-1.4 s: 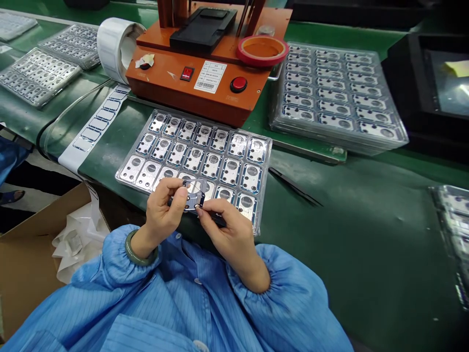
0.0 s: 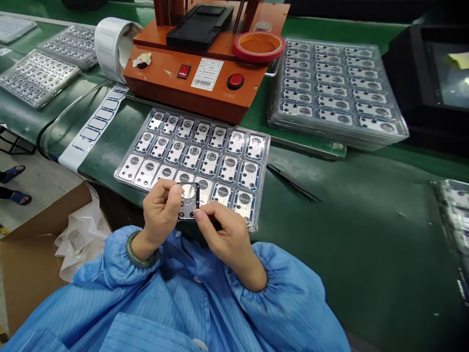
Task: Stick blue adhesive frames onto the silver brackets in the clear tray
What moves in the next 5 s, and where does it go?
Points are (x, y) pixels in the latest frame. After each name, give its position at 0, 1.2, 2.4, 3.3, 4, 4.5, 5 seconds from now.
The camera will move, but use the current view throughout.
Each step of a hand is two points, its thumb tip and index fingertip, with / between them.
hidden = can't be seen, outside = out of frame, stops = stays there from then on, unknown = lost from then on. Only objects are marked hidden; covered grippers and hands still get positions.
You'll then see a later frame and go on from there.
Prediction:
silver bracket: (188, 200) (183, 208) (192, 200) (203, 190) stops
left hand: (178, 185)/(179, 196) (176, 189)/(177, 194) (176, 181)/(175, 193) (202, 179)/(199, 179) (116, 157)/(115, 150) unknown
right hand: (199, 211)/(199, 220) (196, 215)/(197, 227) (202, 215)/(202, 222) (211, 208)/(203, 207) (203, 207)/(198, 207) (197, 209)/(194, 208) (197, 208)/(193, 207)

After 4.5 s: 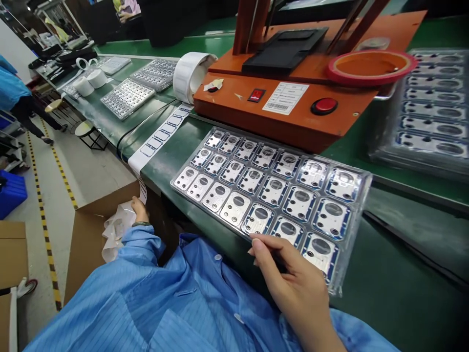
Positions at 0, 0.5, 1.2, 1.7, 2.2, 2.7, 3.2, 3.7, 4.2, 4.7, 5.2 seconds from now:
white backing strip of adhesive frames: (159, 140) (158, 141) (157, 143) (156, 145) (154, 145) (152, 147) (149, 150) (140, 151) (160, 138) stops
blue adhesive frame: hidden hidden (129, 200) (123, 198) (120, 195) (121, 195) (119, 189) (100, 196) (101, 197) (236, 203) (247, 219)
right hand: (256, 243)/(250, 240) (255, 242)/(249, 239) (254, 244)/(249, 241) (254, 241)/(248, 239) (253, 240)/(248, 237) (253, 242)/(247, 238) (251, 242)/(246, 238) (252, 241)/(246, 238) (250, 241)/(244, 238) (267, 228)/(258, 221) (274, 231)/(271, 241)

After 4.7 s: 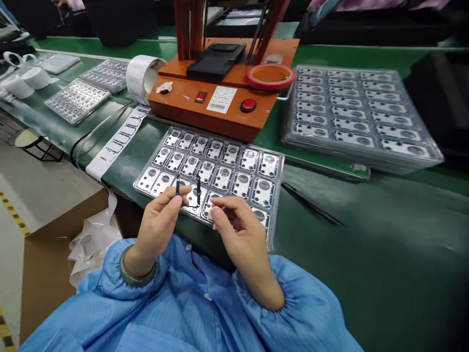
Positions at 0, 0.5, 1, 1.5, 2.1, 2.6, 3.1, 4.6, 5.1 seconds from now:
blue adhesive frame: (188, 192) (200, 203) (208, 198) (196, 206) (195, 194) stops
left hand: (180, 197)/(185, 187) (177, 196)/(184, 185) (192, 202)/(193, 202) (186, 198)/(184, 201) (188, 200)/(187, 203) (189, 201)/(187, 202) (189, 200)/(188, 202) (186, 202)/(187, 202) (185, 201)/(186, 201)
right hand: (214, 207)/(208, 204) (221, 209)/(219, 218) (215, 207)/(214, 213) (206, 207)/(203, 212) (199, 204)/(199, 212) (199, 204)/(198, 212) (199, 204)/(198, 213) (202, 209)/(202, 215) (199, 211)/(201, 214)

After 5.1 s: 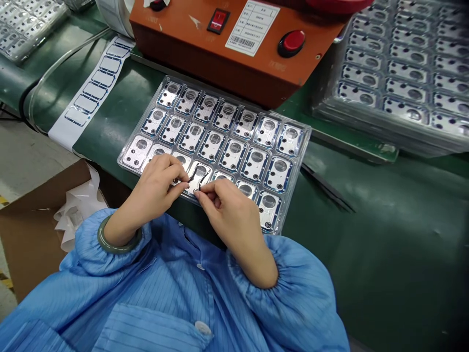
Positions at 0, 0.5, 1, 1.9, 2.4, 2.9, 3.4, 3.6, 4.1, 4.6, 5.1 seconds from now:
silver bracket: (198, 178) (207, 179) (216, 179) (206, 184) (198, 186) (196, 188) (189, 193) (188, 194) (195, 201) (194, 201) (189, 209)
blue adhesive frame: (198, 177) (207, 180) (216, 180) (207, 184) (198, 187) (196, 188) (189, 193) (188, 194) (195, 201) (194, 201) (189, 209)
left hand: (183, 182)/(185, 182) (186, 190)/(190, 185) (188, 190)/(184, 156) (194, 184)/(191, 184) (189, 181)/(190, 184) (187, 180)/(188, 187) (174, 182)/(186, 184) (175, 178)/(183, 188) (180, 182)/(187, 192) (179, 183)/(187, 194) (191, 184)/(183, 197)
right hand: (200, 193)/(203, 197) (212, 198)/(212, 197) (217, 198)/(219, 197) (209, 202)/(209, 200) (204, 208)/(203, 209) (201, 210)/(202, 210) (199, 211)/(200, 214) (200, 213)/(198, 214) (212, 221)/(209, 208) (205, 213)/(206, 226) (199, 216)/(202, 230)

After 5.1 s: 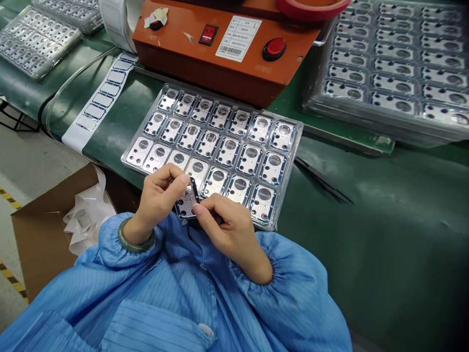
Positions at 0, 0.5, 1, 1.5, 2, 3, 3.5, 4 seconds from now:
silver bracket: (187, 198) (189, 200) (189, 191) (191, 189) (194, 175) (191, 173) stops
blue adhesive frame: (187, 198) (189, 200) (189, 191) (191, 189) (194, 175) (191, 173) stops
left hand: (188, 175)/(181, 189) (183, 177)/(180, 191) (176, 172)/(179, 183) (175, 170)/(179, 180) (197, 164)/(192, 160) (86, 161)/(80, 160) (88, 166)/(86, 167) (104, 168)/(97, 168)
right hand: (196, 205)/(200, 219) (199, 206)/(205, 223) (203, 205)/(206, 222) (204, 214)/(209, 221) (199, 208)/(195, 210) (194, 204)/(191, 205) (194, 202)/(192, 202) (195, 202)/(193, 200)

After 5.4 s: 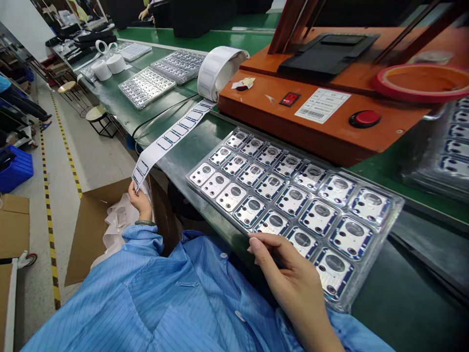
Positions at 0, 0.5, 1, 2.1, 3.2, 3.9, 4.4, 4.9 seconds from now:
white backing strip of adhesive frames: (170, 140) (167, 141) (171, 139) (182, 135) stops
blue adhesive frame: (136, 182) (134, 179) (133, 175) (208, 187) (259, 228) (256, 220) (244, 214) (244, 213)
clear tray of silver brackets: (273, 189) (273, 189) (273, 189) (273, 189) (273, 189) (282, 201) stops
left hand: (137, 185)/(133, 181) (134, 182)/(129, 178) (135, 182)/(133, 184) (205, 199)/(201, 195) (246, 234)/(247, 232) (243, 218)/(243, 220) (236, 214)/(233, 215) (235, 213)/(232, 216)
right hand: (252, 241)/(249, 242) (252, 241)/(249, 242) (252, 243)/(248, 242) (257, 239)/(251, 235) (265, 250)/(266, 238) (269, 236)/(264, 242) (250, 225)/(247, 235) (248, 225)/(245, 234)

